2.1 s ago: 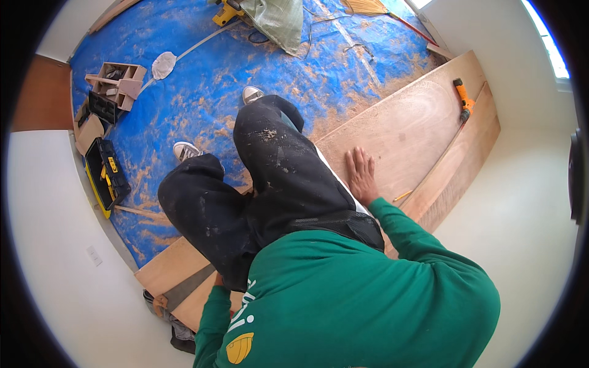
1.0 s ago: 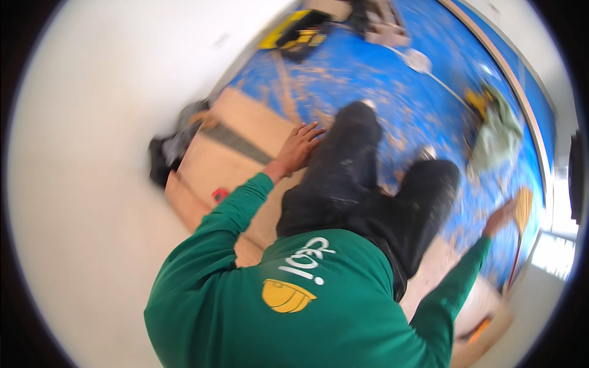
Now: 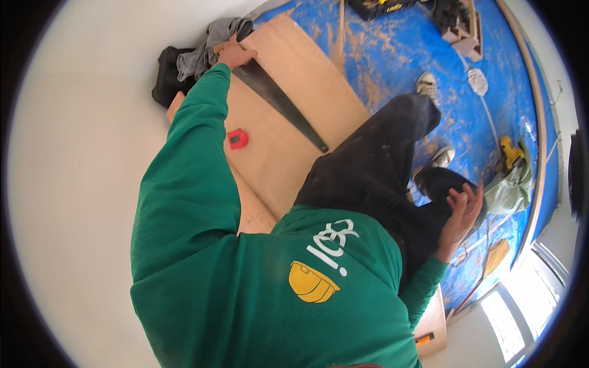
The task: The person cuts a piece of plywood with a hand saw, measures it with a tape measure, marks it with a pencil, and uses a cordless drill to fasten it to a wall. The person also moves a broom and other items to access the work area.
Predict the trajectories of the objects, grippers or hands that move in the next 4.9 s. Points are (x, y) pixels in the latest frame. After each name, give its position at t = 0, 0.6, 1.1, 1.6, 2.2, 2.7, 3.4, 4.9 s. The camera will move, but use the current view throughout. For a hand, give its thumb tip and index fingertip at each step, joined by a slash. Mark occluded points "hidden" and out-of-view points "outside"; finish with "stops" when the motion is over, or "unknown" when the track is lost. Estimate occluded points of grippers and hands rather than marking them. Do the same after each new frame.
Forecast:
hand saw with wooden handle: (269, 91) (249, 103) stops
red tape measure with yellow blade: (237, 139) (232, 160) (248, 110) (311, 133) (267, 114) (338, 115) (349, 154) (192, 85)
yellow pencil: (397, 306) (397, 306) hidden hidden hidden hidden (377, 179) (411, 175)
left hand: (254, 54)/(230, 38) (244, 171)/(252, 154) (270, 100)/(274, 104) (321, 118)/(323, 114) (280, 111)/(276, 99) (342, 119)/(333, 100) (361, 166)/(352, 148) (198, 76)/(196, 82)
right hand: (464, 192)/(478, 183) (493, 231)/(500, 221) (393, 288)/(380, 294) (366, 301)/(369, 303) (405, 298)/(400, 299) (414, 148)/(410, 137) (368, 160)/(366, 163) (419, 156)/(410, 151)

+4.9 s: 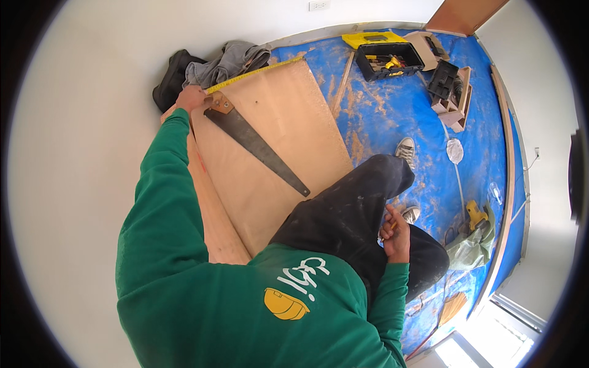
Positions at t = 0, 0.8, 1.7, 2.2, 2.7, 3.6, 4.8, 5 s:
hand saw with wooden handle: (249, 139) (249, 139) (221, 151) (215, 149) (229, 161) (233, 195) stops
red tape measure with yellow blade: (196, 96) (183, 87) (186, 88) (178, 80) (180, 96) (193, 93) stops
yellow pencil: (392, 225) (327, 162) hidden hidden hidden (264, 129) (262, 55) (259, 63)
left hand: (207, 90)/(202, 95) (194, 83)/(191, 83) (196, 85)/(194, 86) (189, 78)/(187, 79) (189, 92)/(187, 94) (199, 90)/(199, 90) stops
right hand: (395, 211)/(387, 206) (317, 173)/(329, 158) (226, 162)/(242, 145) (215, 162)/(222, 164) (226, 171)/(232, 173) (261, 113)/(262, 121) (254, 57)/(257, 55) (252, 61)/(253, 58)

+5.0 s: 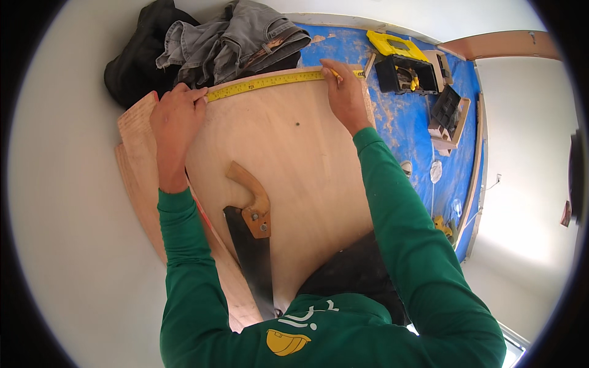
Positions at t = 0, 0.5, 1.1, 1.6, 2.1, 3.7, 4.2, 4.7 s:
red tape measure with yellow blade: (185, 99) (187, 98) (189, 93) (191, 90) (192, 89) (120, 190) (119, 189) (125, 185)
yellow pencil: (335, 74) (326, 56) (321, 50) (322, 49) (323, 49) hidden hidden hidden
left hand: (201, 96)/(201, 90) (200, 94)/(205, 86) (204, 89)/(207, 79) (205, 88)/(208, 77) (207, 87)/(208, 76) (138, 181)/(132, 174) (132, 177)/(128, 166) (133, 176)/(131, 167)
right hand: (324, 66)/(323, 58) (309, 60)/(307, 62) (307, 57)/(307, 62) (307, 56)/(308, 60) (308, 53)/(309, 58) (458, 292)/(457, 289) (452, 293)/(450, 291) (451, 295)/(446, 295)

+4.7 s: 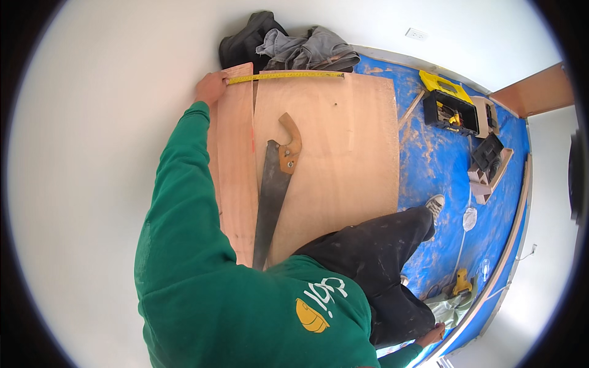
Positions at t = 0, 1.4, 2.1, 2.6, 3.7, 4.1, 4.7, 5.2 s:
red tape measure with yellow blade: (216, 84) (217, 83) (459, 234) (456, 274) (509, 343) (496, 349) outside outside
yellow pencil: hidden hidden (393, 339) (368, 347) hidden hidden hidden hidden
left hand: (225, 80)/(225, 78) (226, 79)/(225, 76) (469, 231)/(466, 232) (455, 278)/(454, 274) (502, 346)/(502, 345) (482, 358)/(483, 353) outside outside
right hand: (445, 323)/(439, 324) (438, 327)/(434, 325) (401, 335)/(398, 335) (374, 346)/(369, 353) outside outside outside outside

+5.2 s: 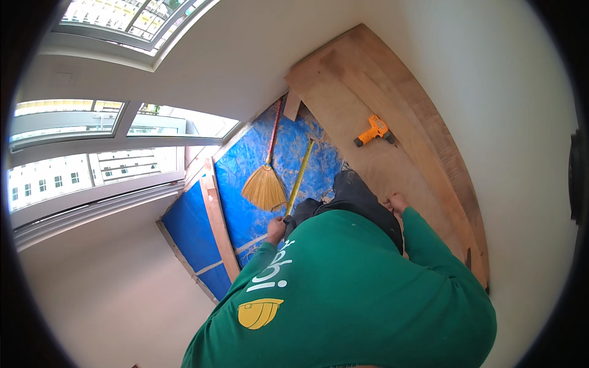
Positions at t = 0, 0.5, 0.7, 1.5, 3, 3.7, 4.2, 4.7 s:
red tape measure with yellow blade: (282, 224) (239, 122) (256, 74) (280, 58) (266, 74) (271, 70) stops
yellow pencil: hidden hidden hidden (304, 109) (300, 113) (328, 80) (345, 59) (300, 108)
long narrow plywood strip: (411, 143) (411, 143) (411, 143) (411, 143) (411, 143) (361, 70) (361, 57) (363, 60)
left hand: (286, 215)/(285, 218) (245, 115)/(245, 119) (261, 68)/(261, 72) (285, 55)/(284, 58) (271, 70)/(270, 73) (276, 68)/(275, 69) stops
right hand: (387, 192)/(386, 195) (368, 103)/(368, 107) (324, 113)/(331, 116) (299, 108)/(309, 104) (296, 112)/(305, 110) (332, 66)/(337, 53) (339, 60)/(348, 53) (294, 110)/(303, 104)

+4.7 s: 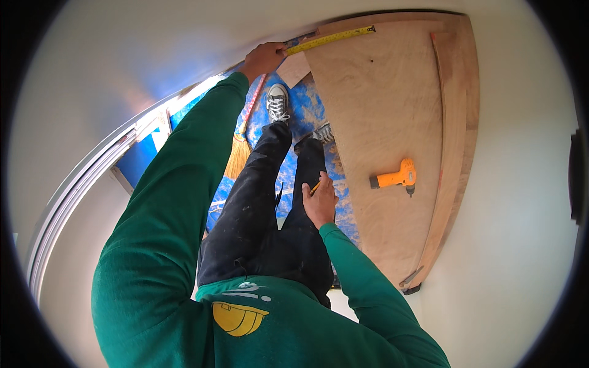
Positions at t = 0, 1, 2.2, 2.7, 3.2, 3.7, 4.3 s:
red tape measure with yellow blade: (275, 53) (282, 48) (283, 44) (284, 44) (283, 45) (282, 47) (284, 42)
yellow pencil: (316, 187) (309, 188) (303, 185) (307, 184) (350, 142) (397, 73) (388, 47)
left hand: (285, 52)/(285, 49) (291, 48)/(291, 41) (292, 45)/(294, 40) stops
right hand: (305, 186)/(322, 173) (301, 188)/(312, 173) (295, 185)/(305, 171) (299, 184)/(309, 170) (333, 143)/(352, 130) (386, 63)/(389, 60) (375, 43)/(378, 41)

